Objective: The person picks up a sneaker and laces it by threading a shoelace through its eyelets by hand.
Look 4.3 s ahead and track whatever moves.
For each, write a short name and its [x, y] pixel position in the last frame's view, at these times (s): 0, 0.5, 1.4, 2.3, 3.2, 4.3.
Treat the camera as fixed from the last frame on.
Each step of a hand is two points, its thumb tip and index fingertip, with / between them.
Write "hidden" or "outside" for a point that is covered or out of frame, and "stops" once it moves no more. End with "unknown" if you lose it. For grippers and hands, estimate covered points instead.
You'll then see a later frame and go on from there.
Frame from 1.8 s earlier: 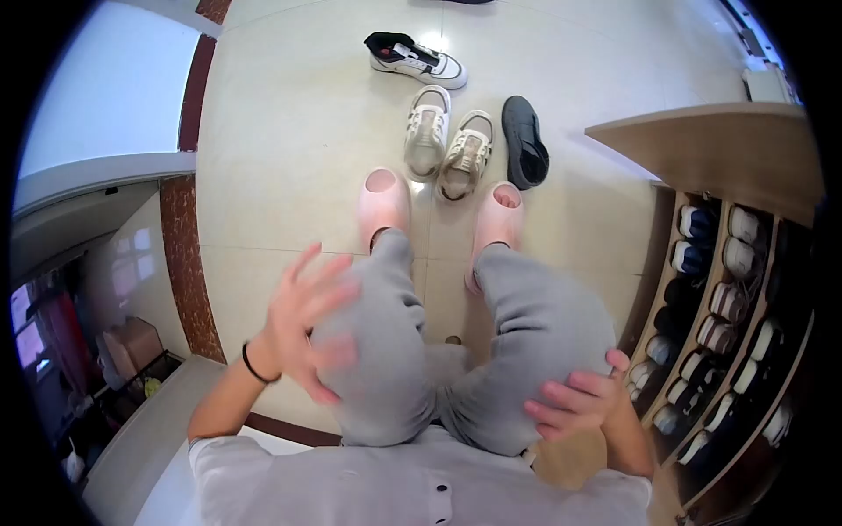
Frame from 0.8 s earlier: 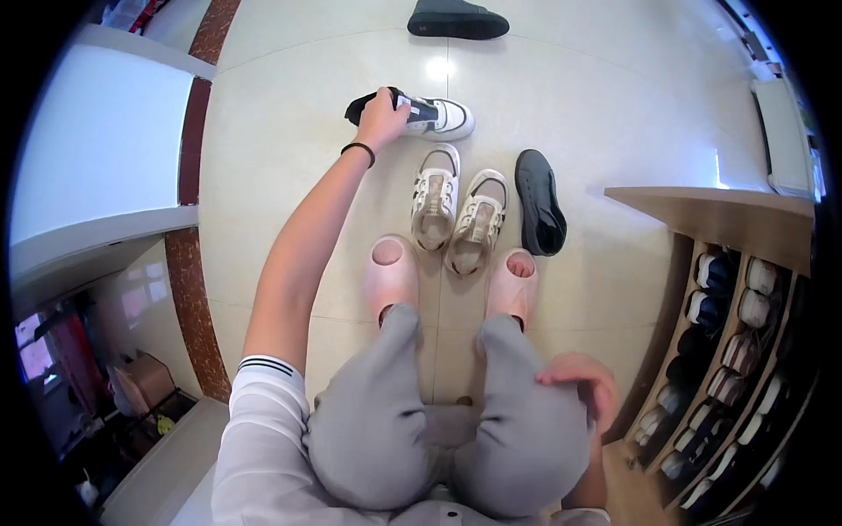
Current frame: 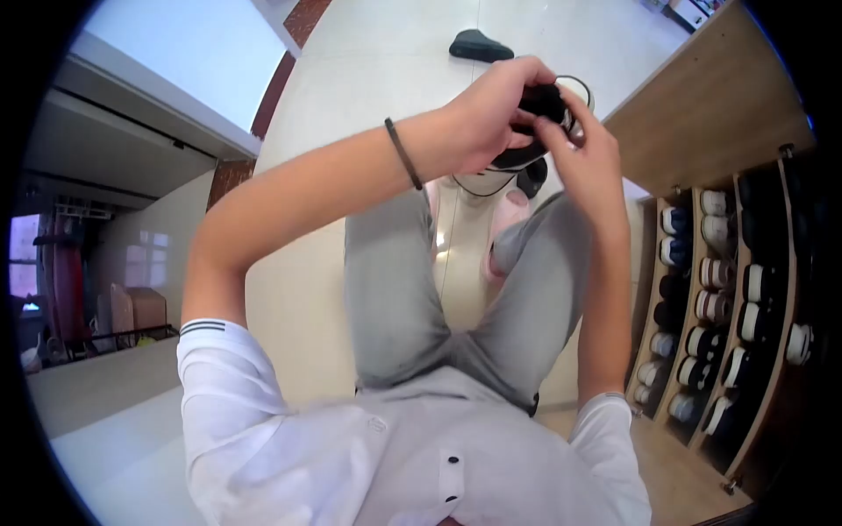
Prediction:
black and white sneaker: [537, 116] [511, 206] [515, 267] [515, 267] [515, 267] [516, 175]
black shoelace: [482, 193] [485, 232] [489, 338] [464, 305] [542, 327] [579, 217]
left hand: [552, 73]/[557, 89] [474, 255]/[487, 252] [381, 321]/[420, 320] [168, 207]/[176, 204] [473, 311]/[473, 300] [505, 236]/[539, 207]
right hand: [537, 119]/[550, 93] [533, 213]/[532, 188] [542, 397]/[535, 365] [719, 332]/[708, 343] [609, 343]/[604, 346] [580, 219]/[575, 222]

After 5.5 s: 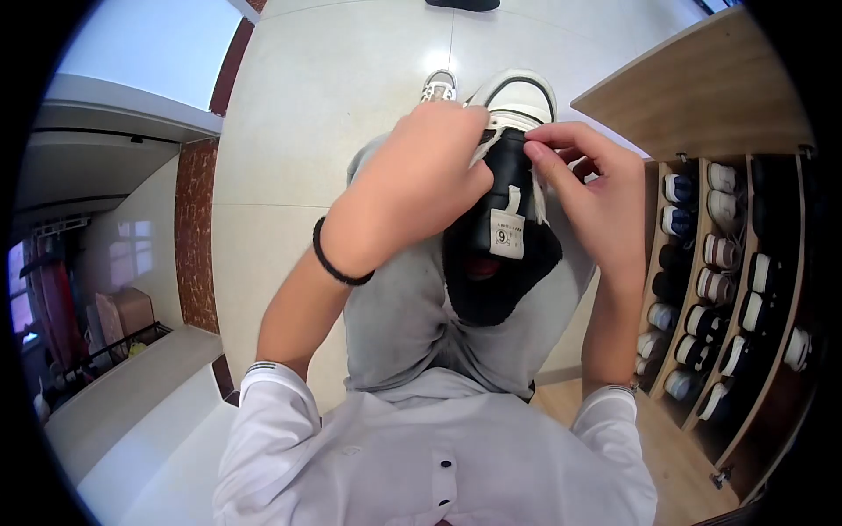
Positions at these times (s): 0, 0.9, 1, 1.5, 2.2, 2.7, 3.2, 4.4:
black and white sneaker: [507, 184] [500, 193] [497, 193] [494, 193] [495, 194] [498, 194] [497, 197] [500, 206]
black shoelace: [525, 142] [495, 167] [496, 166] [489, 162] [494, 162] [497, 163] [499, 162] [479, 149]
left hand: [477, 169]/[479, 131] [467, 215]/[476, 161] [466, 215]/[472, 160] [462, 215]/[470, 163] [460, 207]/[469, 148] [458, 202]/[469, 150] [464, 201]/[477, 152] [464, 185]/[473, 147]
right hand: [533, 152]/[534, 139] [498, 182]/[504, 171] [502, 184]/[506, 172] [494, 176]/[499, 169] [501, 178]/[506, 165] [503, 176]/[512, 169] [506, 181]/[513, 168] [499, 167]/[503, 160]

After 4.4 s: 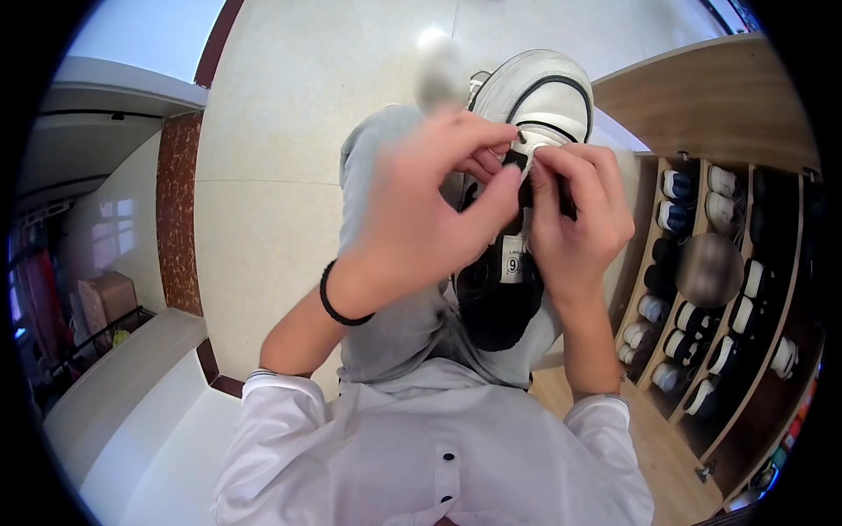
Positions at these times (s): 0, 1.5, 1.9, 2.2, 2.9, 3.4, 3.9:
black and white sneaker: [522, 197] [516, 197] [516, 197] [516, 197] [516, 197] [516, 200] [507, 209]
black shoelace: [521, 137] [470, 129] [480, 131] [451, 129] [427, 134] [556, 143] [596, 147]
left hand: [503, 176]/[517, 134] [94, 197]/[100, 203] [88, 253]/[93, 257] [88, 249]/[94, 243] [157, 95]/[184, 88] [549, 143]/[571, 132] [575, 172]/[594, 168]
right hand: [537, 158]/[546, 153] [691, 213]/[681, 217] [682, 228]/[674, 237] [667, 242]/[662, 262] [571, 342]/[575, 329] [538, 284]/[577, 228] [549, 275]/[579, 225]

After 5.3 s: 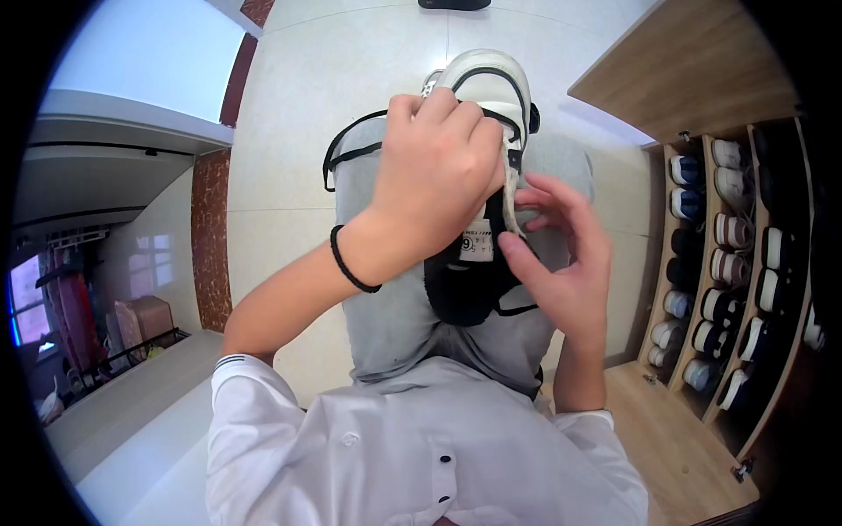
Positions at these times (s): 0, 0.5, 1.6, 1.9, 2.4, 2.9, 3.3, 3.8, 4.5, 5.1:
black and white sneaker: [497, 197] [501, 198] [473, 188] [472, 189] [490, 194] [469, 184] [461, 191] [464, 202] [464, 202] [488, 189]
black shoelace: [362, 151] [362, 150] [419, 138] [413, 137] [384, 118] [413, 137] [453, 354] [450, 374] [462, 360] [446, 339]
left hand: [488, 153]/[486, 146] [485, 157]/[489, 146] [435, 317]/[419, 309] [448, 271]/[417, 261] [483, 170]/[463, 161] [452, 290]/[437, 289] [407, 457]/[397, 449] [452, 299]/[447, 308] [458, 405]/[435, 400] [449, 217]/[450, 204]
right hand: [518, 229]/[528, 179] [520, 224]/[519, 179] [504, 225]/[491, 176] [501, 221]/[498, 171] [520, 203]/[511, 174] [501, 209]/[495, 168] [483, 257]/[473, 232] [440, 525]/[423, 523] [511, 336]/[481, 323] [504, 134]/[498, 119]

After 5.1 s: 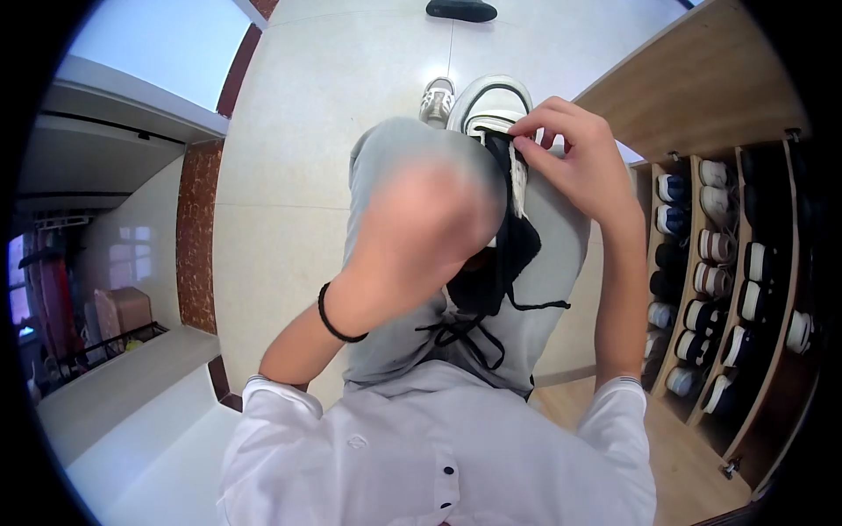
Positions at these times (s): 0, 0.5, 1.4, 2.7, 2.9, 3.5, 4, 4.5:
black and white sneaker: [507, 191] [491, 174] [491, 170] [511, 186] [516, 185] [502, 178] stops
black shoelace: [467, 331] [502, 122] [501, 123] [517, 134] [518, 133] [506, 120] [508, 119] [511, 130]
left hand: [476, 213]/[478, 200] [471, 131]/[486, 116] [482, 131]/[484, 116] [504, 168]/[501, 158] [500, 165]/[500, 157] [489, 151]/[480, 144] [497, 157]/[498, 140] [502, 139]/[491, 135]
right hand: [526, 140]/[521, 126] [515, 139]/[524, 127] [529, 139]/[527, 128] [532, 147]/[537, 141] [535, 144]/[536, 133] [520, 138]/[527, 131] [524, 131]/[536, 137] [527, 140]/[530, 132]

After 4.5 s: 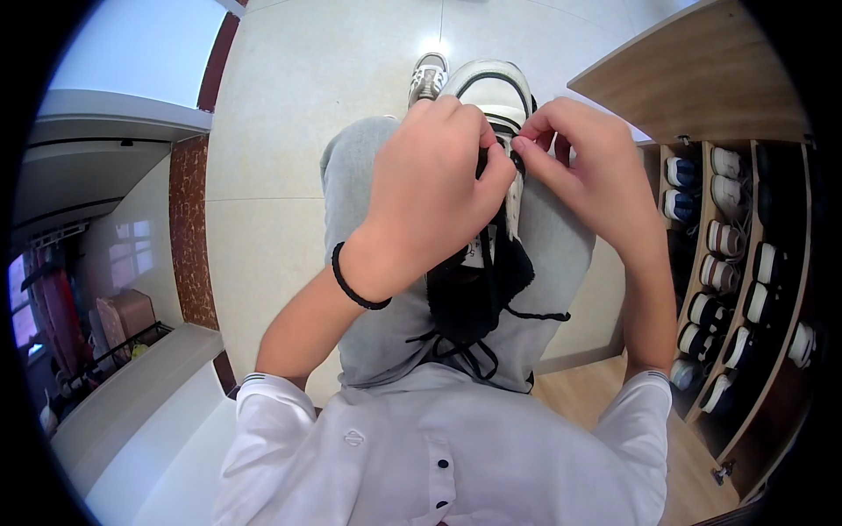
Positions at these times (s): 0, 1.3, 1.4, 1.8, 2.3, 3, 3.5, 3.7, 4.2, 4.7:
black and white sneaker: [500, 200] [482, 193] [480, 196] [477, 216] [483, 219] [477, 215] stops
black shoelace: [505, 139] [480, 237] [486, 274] [515, 202] [553, 245] [658, 454] hidden hidden hidden outside
left hand: [495, 148]/[480, 144] [459, 271]/[421, 269] [462, 333]/[429, 330] [455, 177]/[467, 158] [475, 178]/[482, 159] [391, 295]/[442, 252] unknown
right hand: [525, 149]/[530, 137] [543, 184]/[530, 159] [538, 197]/[527, 171] [535, 265]/[540, 256] [572, 320]/[577, 318] unknown

